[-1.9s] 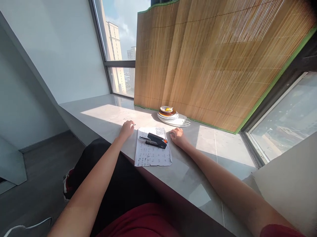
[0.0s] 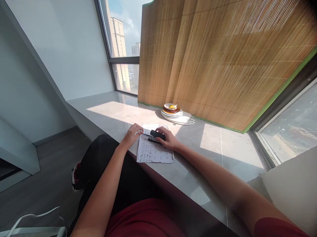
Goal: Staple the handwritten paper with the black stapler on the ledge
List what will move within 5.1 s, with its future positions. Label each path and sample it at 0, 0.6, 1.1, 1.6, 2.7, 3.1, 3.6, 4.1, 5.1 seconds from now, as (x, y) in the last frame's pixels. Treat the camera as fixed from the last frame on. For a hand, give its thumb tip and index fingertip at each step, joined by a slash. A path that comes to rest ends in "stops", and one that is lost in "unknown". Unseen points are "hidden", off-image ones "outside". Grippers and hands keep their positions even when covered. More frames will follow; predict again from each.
black stapler: (158, 136) (157, 136) (158, 136) (157, 136) (152, 143) (175, 125) (178, 129) (176, 130) (170, 130)
handwritten paper: (155, 145) (155, 145) (155, 145) (155, 145) (155, 145) (155, 145) (158, 145) (155, 147) (160, 150)
left hand: (143, 132)/(143, 132) (142, 132)/(143, 131) (146, 134)/(148, 132) (148, 136)/(148, 134) (150, 147)/(152, 135) (149, 140)/(151, 138) (161, 142)/(166, 136) (160, 143)/(166, 137) (163, 147)/(166, 137)
right hand: (157, 137)/(155, 132) (157, 137)/(155, 132) (157, 137)/(155, 132) (157, 137)/(155, 132) (149, 150)/(147, 145) (173, 126)/(172, 123) (175, 131)/(174, 127) (173, 131)/(173, 127) (167, 132)/(164, 127)

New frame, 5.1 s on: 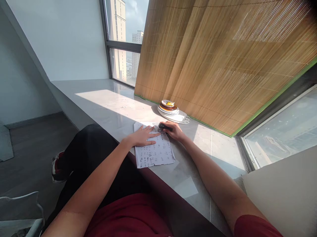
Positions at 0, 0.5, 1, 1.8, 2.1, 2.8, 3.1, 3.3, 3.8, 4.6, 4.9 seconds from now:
black stapler: (165, 126) (163, 127) (162, 128) (161, 129) (164, 126) (152, 127) (156, 136) (166, 137) (136, 132) stops
handwritten paper: (153, 145) (154, 144) (154, 144) (154, 145) (153, 144) (153, 144) (159, 148) (170, 151) (174, 149) (140, 140) (140, 140)
left hand: (156, 143)/(161, 134) (156, 144)/(161, 135) (156, 144)/(161, 135) (157, 144)/(161, 136) (138, 128)/(142, 127) (135, 128)/(138, 126) (134, 128)/(137, 126) (133, 128)/(136, 126) (132, 126)/(136, 126) (111, 115)/(116, 118) (114, 116)/(120, 119)
right hand: (163, 129)/(159, 123) (162, 128)/(157, 125) (161, 129)/(157, 125) (162, 131)/(156, 129) (163, 128)/(160, 123) (149, 128)/(150, 123) (154, 139)/(154, 134) (163, 141)/(165, 135) (165, 126)/(164, 124) (131, 121)/(127, 119) (134, 121)/(128, 119)

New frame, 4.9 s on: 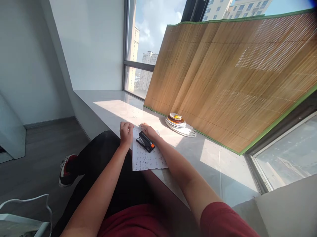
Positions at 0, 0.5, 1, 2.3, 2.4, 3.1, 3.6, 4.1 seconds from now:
black stapler: (146, 142) (146, 142) (164, 146) (165, 145) (165, 145) (164, 144) (164, 143) (168, 141)
handwritten paper: (149, 149) (164, 157) stops
left hand: (130, 124)/(134, 128) (148, 140)/(151, 140) (152, 141)/(155, 141) (154, 148)/(154, 139) (154, 148)/(154, 139) (155, 147)/(155, 136) (151, 136)/(154, 135) (151, 134)/(153, 134)
right hand: (144, 131)/(139, 128) (162, 134)/(159, 136) (162, 147)/(166, 148) (176, 142)/(179, 150) (176, 143)/(180, 150) (165, 147)/(165, 144) (170, 150)/(163, 147) (169, 144)/(170, 142)

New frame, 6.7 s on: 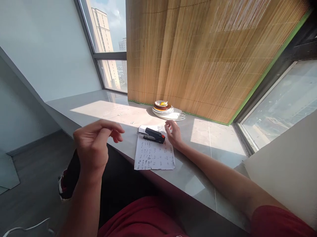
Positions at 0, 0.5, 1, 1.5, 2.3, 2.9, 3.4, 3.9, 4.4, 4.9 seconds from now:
black stapler: (154, 136) (153, 135) (153, 135) (152, 135) (152, 135) (152, 135) (152, 134) (153, 136) (157, 133) (168, 126)
handwritten paper: (155, 149) (155, 149) (155, 149) (155, 149) (155, 149) (155, 149) (155, 149) (155, 149) (155, 149) (143, 153)
left hand: (109, 136)/(120, 135) (132, 127)/(134, 126) (133, 130)/(135, 131) (131, 128)/(132, 129) (136, 131)/(138, 129) (140, 134)/(143, 134) (139, 134)/(142, 134) (146, 140)/(145, 130) (145, 139)/(150, 133) (145, 141)/(148, 137)
right hand: (167, 125)/(165, 125) (153, 140)/(148, 131) (153, 139)/(148, 132) (155, 139)/(149, 132) (155, 138)/(149, 132) (154, 138)/(149, 133) (155, 138)/(149, 133) (153, 140)/(150, 133) (156, 135)/(154, 130) (167, 128)/(167, 124)

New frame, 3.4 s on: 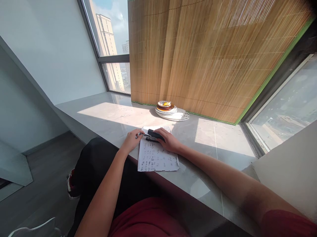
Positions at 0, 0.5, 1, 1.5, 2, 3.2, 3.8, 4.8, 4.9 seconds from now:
black stapler: (155, 135) (156, 137) (160, 134) (171, 127) (166, 134) (155, 137) (154, 138) (156, 136) (160, 133)
handwritten paper: (158, 150) (158, 150) (158, 150) (147, 154) (149, 154) (151, 156) stops
left hand: (142, 135)/(145, 134) (150, 141)/(148, 131) (149, 139)/(153, 134) (148, 141)/(151, 138) (153, 144)/(160, 139) (157, 148)/(162, 142) stops
right hand: (158, 139)/(152, 133) (156, 141)/(153, 134) (159, 136)/(158, 130) (171, 128)/(170, 124) (167, 133)/(164, 129) (163, 136)/(154, 132) (163, 136)/(155, 133) (164, 137)/(156, 130) (167, 134)/(161, 127)

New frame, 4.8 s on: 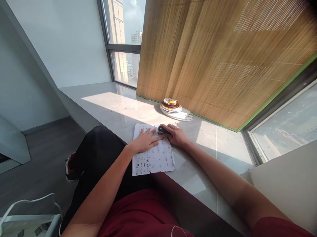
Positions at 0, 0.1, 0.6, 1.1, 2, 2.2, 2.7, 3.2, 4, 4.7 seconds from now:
black stapler: (164, 130) (168, 128) (143, 133) (165, 132) (138, 128) (138, 128) (138, 128) (158, 130) (165, 130) (159, 130)
handwritten paper: (153, 150) (153, 149) (151, 149) (171, 145) (141, 138) (149, 143) (161, 144) stops
left hand: (159, 143)/(164, 138) (159, 143)/(163, 139) (134, 121)/(138, 123) (134, 123)/(137, 125) (121, 121)/(127, 122) (126, 121)/(130, 123) (148, 132)/(152, 132) (147, 134)/(150, 133) (152, 138)/(151, 130) (142, 124)/(141, 123)
right hand: (166, 133)/(160, 125) (170, 131)/(165, 123) (151, 135)/(148, 125) (168, 129)/(169, 127) (141, 120)/(142, 114) (149, 123)/(150, 117) (159, 126)/(160, 120) (162, 130)/(162, 127) (166, 135)/(171, 135) (162, 133)/(160, 129)

